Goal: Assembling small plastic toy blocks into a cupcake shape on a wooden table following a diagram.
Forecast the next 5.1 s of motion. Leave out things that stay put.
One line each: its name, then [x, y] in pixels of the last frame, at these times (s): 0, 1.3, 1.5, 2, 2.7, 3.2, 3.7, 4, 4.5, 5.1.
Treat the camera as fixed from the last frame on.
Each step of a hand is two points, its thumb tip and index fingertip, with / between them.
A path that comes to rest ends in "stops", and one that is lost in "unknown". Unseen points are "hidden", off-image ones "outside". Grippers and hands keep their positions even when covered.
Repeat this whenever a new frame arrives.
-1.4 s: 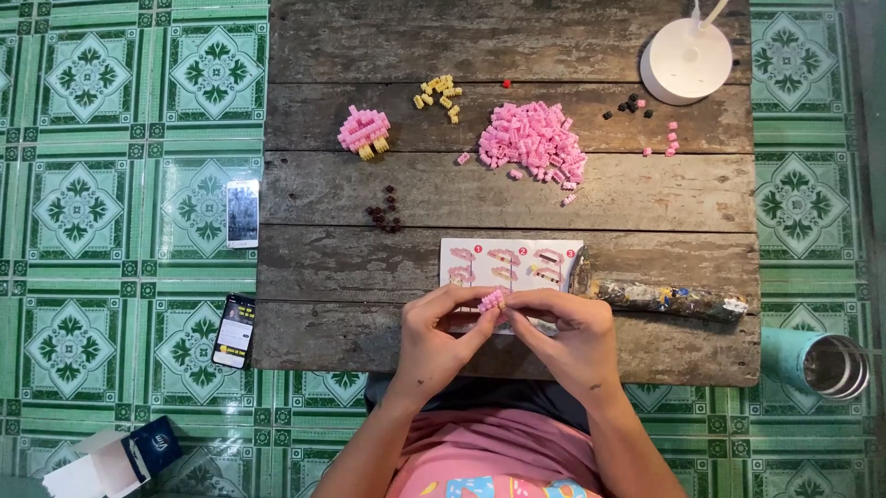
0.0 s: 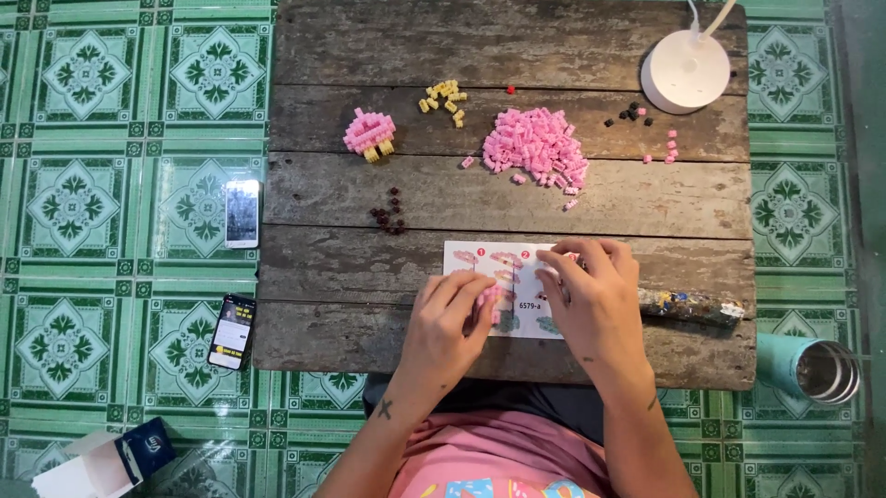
small pink block assembly: [490, 293] [511, 291] [509, 291] [507, 289] [503, 292] [511, 297] [520, 282] [534, 273] [536, 272] [550, 269]
pink block figure with yellow feet: [370, 133] [370, 133] [370, 133] [370, 133] [370, 133] [370, 133] [370, 133] [373, 132] [487, 285] [475, 281]
left hand: [490, 299]/[497, 282] [488, 315]/[498, 292] [493, 305]/[498, 299] [492, 305]/[498, 302] [494, 306]/[502, 300] [496, 312]/[500, 306] [375, 163]/[336, 100] [371, 160]/[351, 120] [480, 321]/[480, 269] [467, 317]/[470, 273]
right hand: [541, 264]/[538, 254] [530, 329]/[525, 321] [518, 309]/[511, 311] [510, 307]/[509, 306] [510, 307]/[508, 307] [534, 303]/[526, 298] [545, 305]/[539, 291] [555, 288]/[549, 288] [556, 286]/[555, 285] [573, 284]/[565, 284]

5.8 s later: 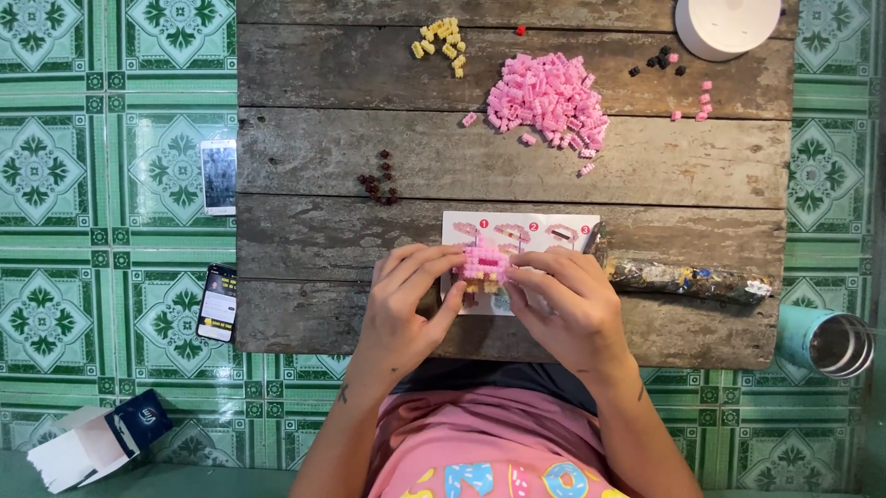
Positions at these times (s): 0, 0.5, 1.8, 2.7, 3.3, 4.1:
small pink block assembly: [489, 257] [484, 259] [498, 280] [511, 289] [510, 287] hidden
pink block figure with yellow feet: [483, 266] [481, 267] [498, 292] [514, 302] [514, 301] [322, 78]
left hand: [465, 281]/[471, 255] [471, 284]/[469, 264] [504, 310]/[493, 264] [507, 316]/[507, 275] [492, 311]/[504, 271] [292, 72]/[298, 53]
right hand: [511, 274]/[503, 270] [511, 274]/[501, 272] [507, 303]/[523, 261] [502, 310]/[512, 270] [509, 312]/[516, 279] [564, 304]/[570, 266]

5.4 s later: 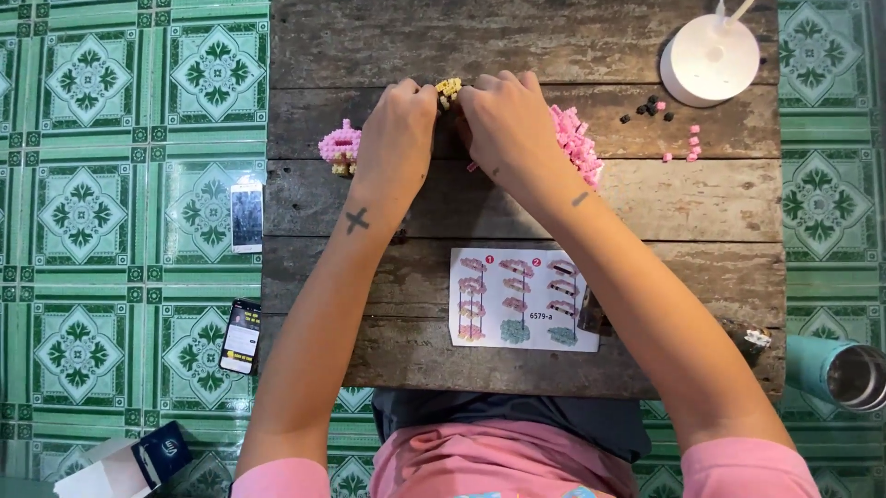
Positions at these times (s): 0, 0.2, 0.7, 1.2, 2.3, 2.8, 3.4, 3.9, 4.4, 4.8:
left hand: [422, 118]/[424, 115] [430, 130]/[429, 128] [483, 276]/[489, 265] [485, 267]/[486, 252] [491, 306]/[495, 306] [492, 305]/[495, 307] [486, 319]/[495, 304] [482, 320]/[481, 305] [481, 312]/[485, 294] [480, 312]/[485, 294]
right hand: [464, 115]/[474, 115] [469, 127]/[475, 131] [524, 219]/[522, 214] [516, 321]/[509, 304] [523, 304]/[518, 305] [508, 308]/[505, 309] [502, 322]/[500, 310] [495, 295]/[489, 276] [525, 328]/[520, 307] [523, 329]/[518, 316]

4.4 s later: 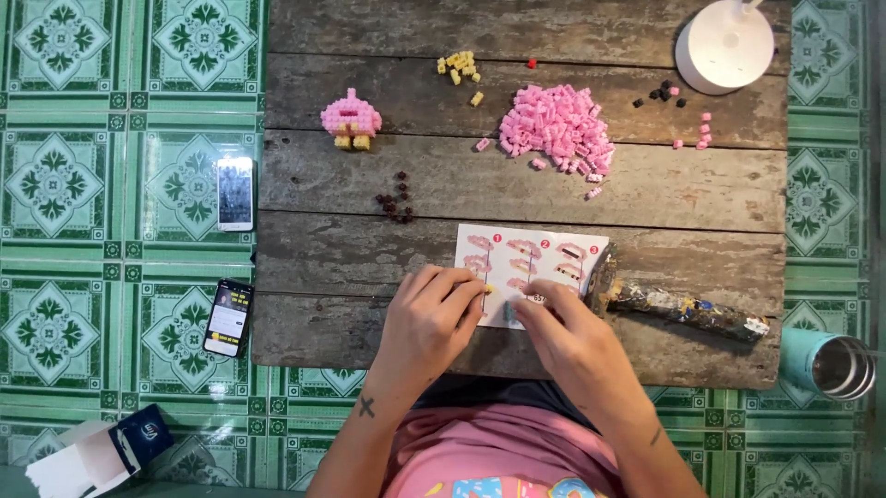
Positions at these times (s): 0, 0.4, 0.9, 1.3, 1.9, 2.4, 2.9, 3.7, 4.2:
small yellow block: [476, 98] [476, 98] [476, 98] [476, 98] [476, 98] hidden hidden [507, 289] hidden
right hand: [523, 319]/[519, 298] [521, 320]/[516, 308] [509, 296]/[501, 293] [506, 294]/[502, 293] [505, 142]/[508, 143] [505, 200]/[509, 200] [527, 296]/[523, 296] [520, 287]/[516, 292] [506, 292]/[511, 297]

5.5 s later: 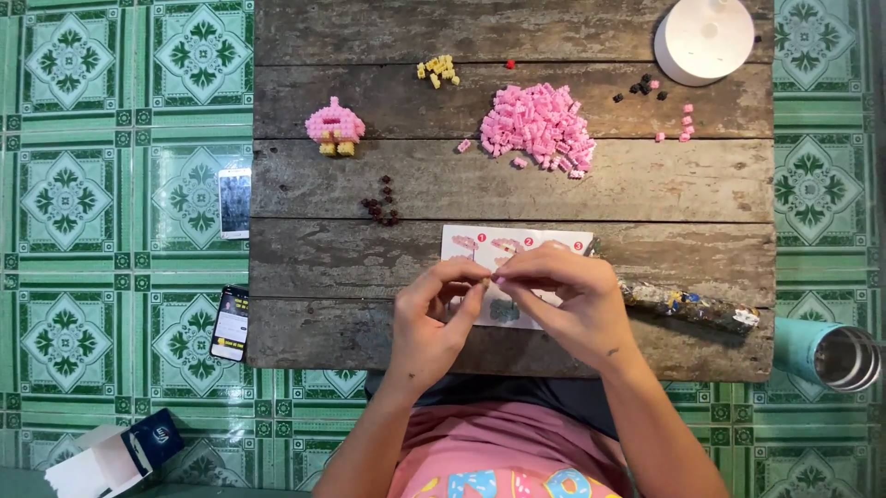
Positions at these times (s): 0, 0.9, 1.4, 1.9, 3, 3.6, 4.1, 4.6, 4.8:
small yellow block: hidden hidden hidden [502, 322] hidden hidden hidden [516, 312] [515, 308]
small pink block: [519, 162] [519, 162] [520, 163] [520, 165] [501, 287] [491, 288] hidden hidden hidden
small pink block: [464, 145] [464, 145] [464, 145] [464, 145] [464, 145] [464, 145] [464, 145] [471, 168] [479, 197]
left hand: [479, 288]/[486, 276] [491, 299]/[478, 306] [488, 303]/[502, 290] [486, 296]/[489, 293] stops
right hand: [508, 285]/[500, 274] [503, 291]/[500, 280] [524, 182]/[522, 168] [531, 172]/[528, 165] [518, 291]/[513, 286] [507, 289]/[502, 286] [508, 293]/[495, 291] [482, 166]/[483, 159] [505, 219]/[500, 206]

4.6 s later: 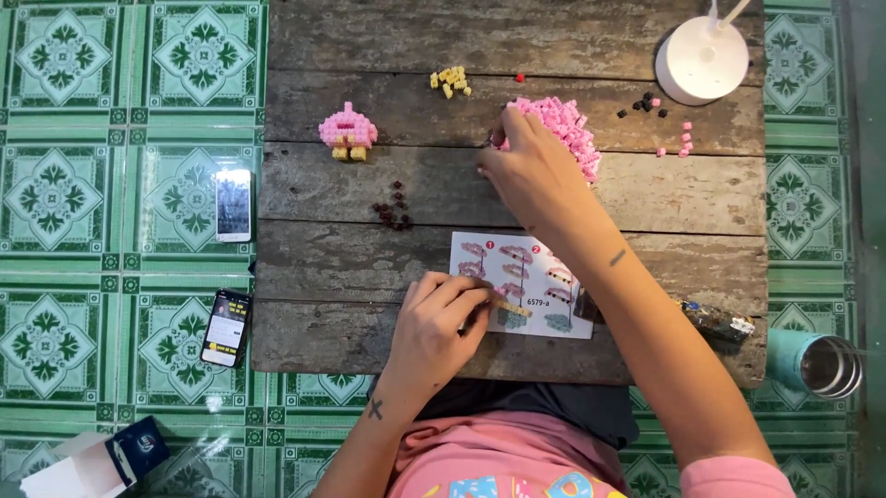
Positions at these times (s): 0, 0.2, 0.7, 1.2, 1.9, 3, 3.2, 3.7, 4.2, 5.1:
small pink block: [482, 169] [490, 197] [514, 279] [498, 288] [499, 287] hidden hidden hidden hidden hidden
right hand: [486, 169]/[486, 162] [508, 221]/[505, 208] [534, 293]/[524, 282] [517, 288]/[510, 283] [516, 295]/[511, 293] [571, 150]/[568, 144] [560, 153]/[561, 148] [571, 160]/[563, 150] [558, 176]/[550, 149] [553, 170]/[538, 157]

